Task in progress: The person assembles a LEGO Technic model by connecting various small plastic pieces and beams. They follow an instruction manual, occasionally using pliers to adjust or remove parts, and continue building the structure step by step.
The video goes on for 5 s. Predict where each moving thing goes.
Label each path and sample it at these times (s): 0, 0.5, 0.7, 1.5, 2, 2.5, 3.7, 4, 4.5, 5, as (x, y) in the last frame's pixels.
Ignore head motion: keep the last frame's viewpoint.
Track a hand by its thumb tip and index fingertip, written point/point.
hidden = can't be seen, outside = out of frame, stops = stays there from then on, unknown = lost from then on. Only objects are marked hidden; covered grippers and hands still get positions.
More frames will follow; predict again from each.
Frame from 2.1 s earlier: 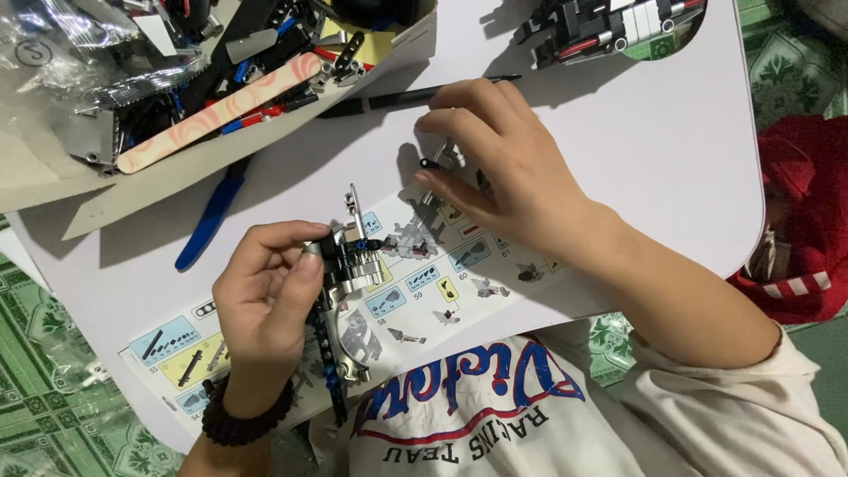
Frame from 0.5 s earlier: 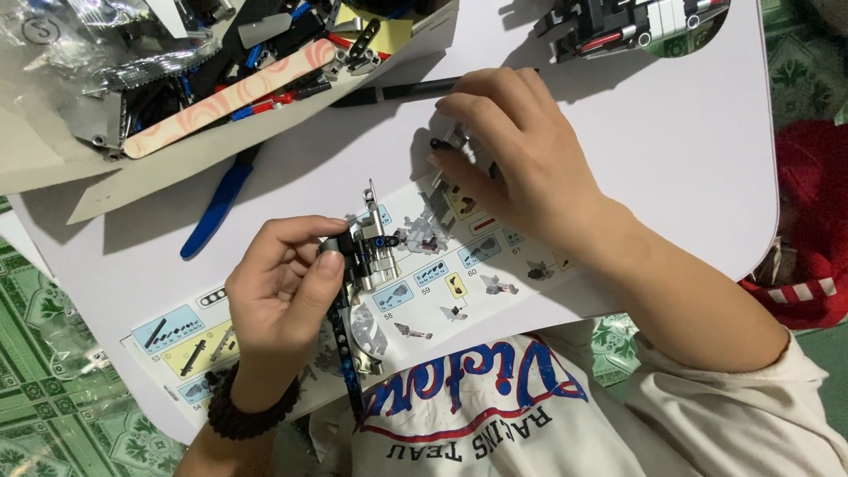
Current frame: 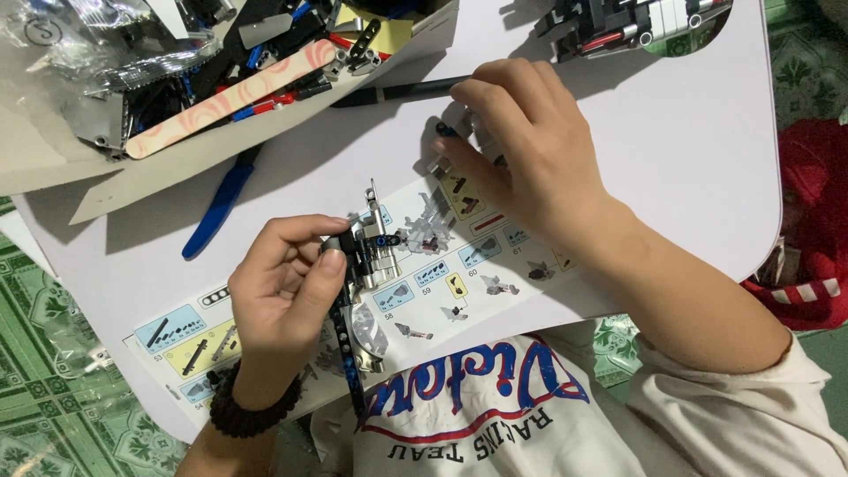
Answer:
large silver and black LEGO wheel-arch assembly: (355, 285) (354, 284) (347, 285) (340, 285) (358, 272) (358, 276) (364, 278) (362, 278) (352, 276) (333, 268)
small silver LEGO subassembly: (454, 136) (451, 136) (450, 138) (445, 138) (422, 160) (409, 200) (427, 211) (423, 213) (422, 187) (420, 183)
left hand: (338, 256)/(343, 229) (332, 255)/(338, 228) (321, 253)/(329, 224) (291, 294)/(321, 214) (342, 268)/(315, 216) (341, 270)/(326, 220) (347, 272)/(335, 223) (347, 274)/(335, 225) (328, 260)/(324, 215) (294, 266)/(291, 189)
right hand: (441, 131)/(460, 92) (444, 128)/(459, 97) (442, 130)/(457, 98) (443, 128)/(454, 100) (441, 159)/(437, 124) (433, 198)/(417, 169) (448, 218)/(428, 183) (447, 214)/(422, 187) (449, 183)/(425, 159) (450, 157)/(424, 157)

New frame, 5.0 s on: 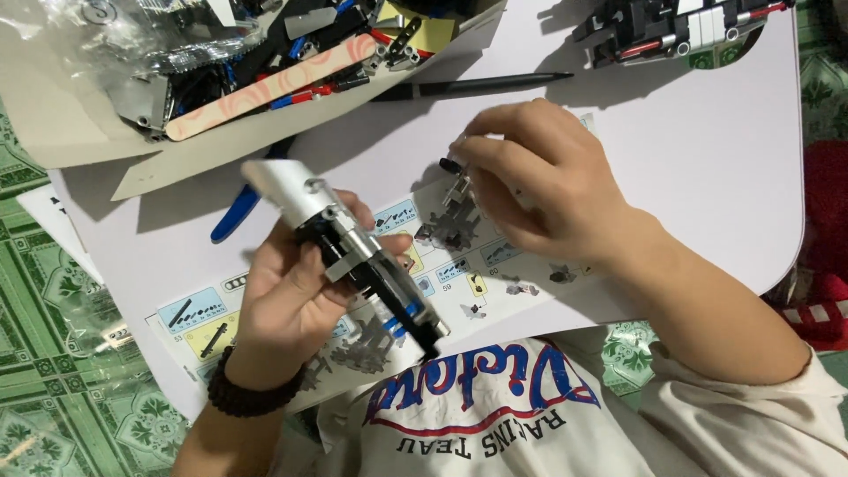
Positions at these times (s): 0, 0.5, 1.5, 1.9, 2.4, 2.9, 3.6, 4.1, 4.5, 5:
large silver and black LEGO wheel-arch assembly: (360, 257) (376, 263) (397, 224) (376, 249) (384, 256) (408, 258) (460, 256) (476, 283) (486, 289) (502, 307)
small silver LEGO subassembly: (457, 176) (426, 167) stops
left hand: (324, 253)/(324, 178) (343, 272)/(347, 222) (364, 239)/(364, 183) (342, 256)/(349, 191) (355, 252)/(347, 176) (395, 317)/(377, 215) (410, 315)/(401, 257) (451, 319)/(414, 240) (442, 325)/(413, 251) (433, 326)/(427, 265)
right hand: (484, 154)/(459, 153) (458, 311)/(417, 244) (455, 283)/(436, 216) (469, 351)/(410, 274) (443, 245)/(430, 231) (436, 301)/(401, 202) (467, 307)/(410, 205) (459, 236)/(409, 211) (457, 226)/(397, 210) (474, 284)/(408, 196)

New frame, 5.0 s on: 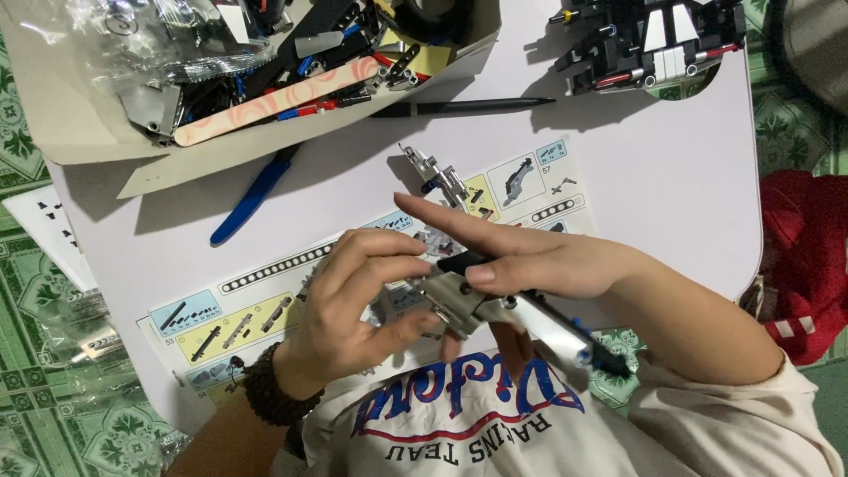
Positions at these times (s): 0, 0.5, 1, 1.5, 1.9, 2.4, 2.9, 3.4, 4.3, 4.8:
large silver and black LEGO wheel-arch assembly: (497, 302) (495, 269) (487, 262) (495, 274) (489, 275) (492, 239) (479, 238) (464, 258) stops
left hand: (433, 319)/(427, 265) (415, 310)/(417, 297) (381, 282)/(401, 274) (387, 266)/(406, 241) (390, 274)/(408, 213) (381, 265)/(392, 207) (390, 266)/(401, 203) (415, 268)/(384, 218) (381, 251)/(395, 229) (372, 249)/(392, 224)
right hand: (473, 278)/(411, 200) (475, 204)/(417, 254) (482, 306)/(418, 234) (464, 299)/(434, 243) (474, 265)/(452, 228) (471, 255)/(449, 203) (462, 254)/(448, 194) (439, 259)/(429, 224) (456, 287)/(420, 232) (458, 253)/(420, 229)

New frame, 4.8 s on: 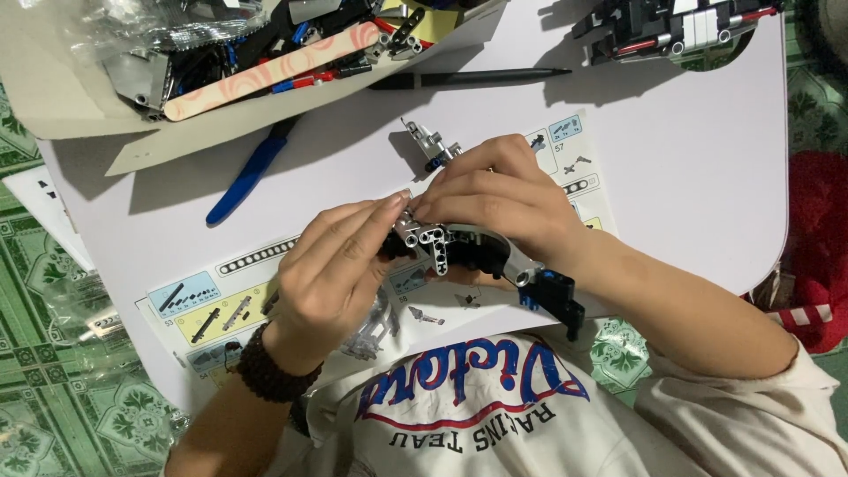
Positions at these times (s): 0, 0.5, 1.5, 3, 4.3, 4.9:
large silver and black LEGO wheel-arch assembly: (466, 249) (468, 251) (466, 250) (474, 257) (416, 213) (437, 213)
left hand: (371, 232)/(391, 206) (391, 232)/(398, 205) (363, 229)/(395, 209) (411, 245)/(399, 206) (375, 256)/(353, 249) (404, 285)/(373, 254)
right hand: (461, 238)/(420, 211) (458, 225)/(424, 213) (446, 261)/(418, 216) (446, 280)/(421, 229) (528, 214)/(517, 124) (447, 216)/(431, 198)

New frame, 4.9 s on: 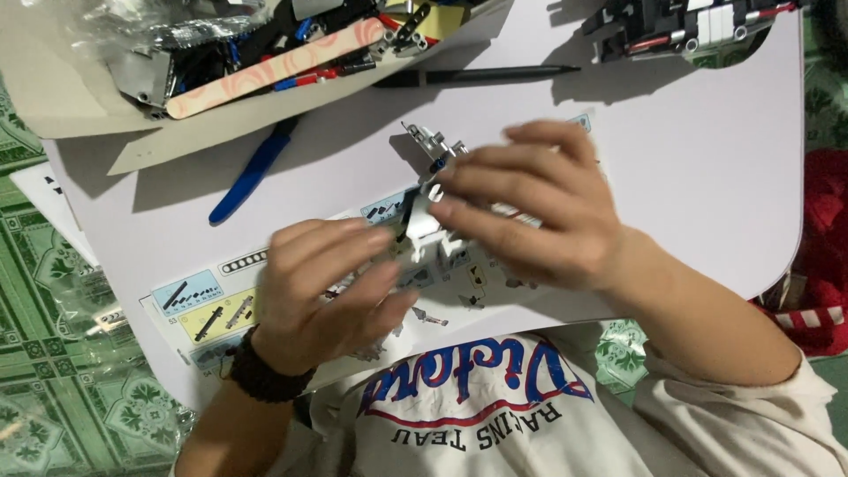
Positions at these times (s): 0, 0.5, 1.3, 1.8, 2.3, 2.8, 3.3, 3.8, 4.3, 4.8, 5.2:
large silver and black LEGO wheel-arch assembly: (440, 219) (484, 143) (487, 158) (495, 183) (514, 192) (507, 229) (483, 236) (486, 239) (480, 228) stops
right hand: (450, 222)/(435, 204) (509, 138)/(487, 116) (514, 179)/(496, 138) (527, 203)/(506, 173) (526, 202)/(517, 166) (509, 199)/(493, 219) (513, 200)/(461, 210) (510, 212)/(468, 207) (503, 181)/(480, 204) (499, 175)/(474, 193) (497, 181)/(475, 190)

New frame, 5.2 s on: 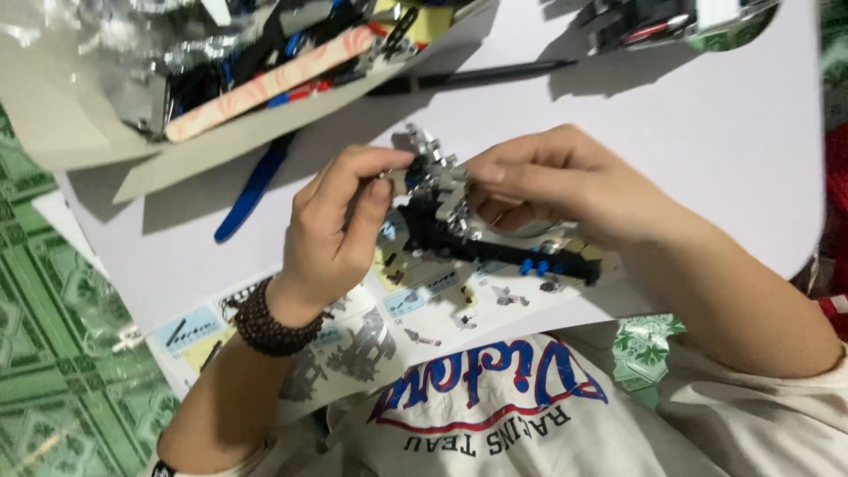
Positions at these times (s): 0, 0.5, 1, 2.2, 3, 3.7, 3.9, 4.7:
large silver and black LEGO wheel-arch assembly: (464, 225) (469, 227) (478, 214) (441, 257) (384, 288) (380, 284) (377, 283) (388, 284)
left hand: (383, 187)/(404, 157) (389, 184)/(408, 154) (381, 195)/(402, 155) (369, 187)/(392, 173) (385, 190)/(406, 174) (372, 189)/(400, 171) (374, 187)/(399, 169) (382, 191)/(406, 173)
right hand: (481, 177)/(461, 187) (487, 195)/(446, 193) (522, 128)/(470, 168) (471, 235)/(437, 205) (439, 274)/(426, 267) (441, 253)/(421, 252) (439, 259)/(421, 263) (440, 253)/(437, 266)

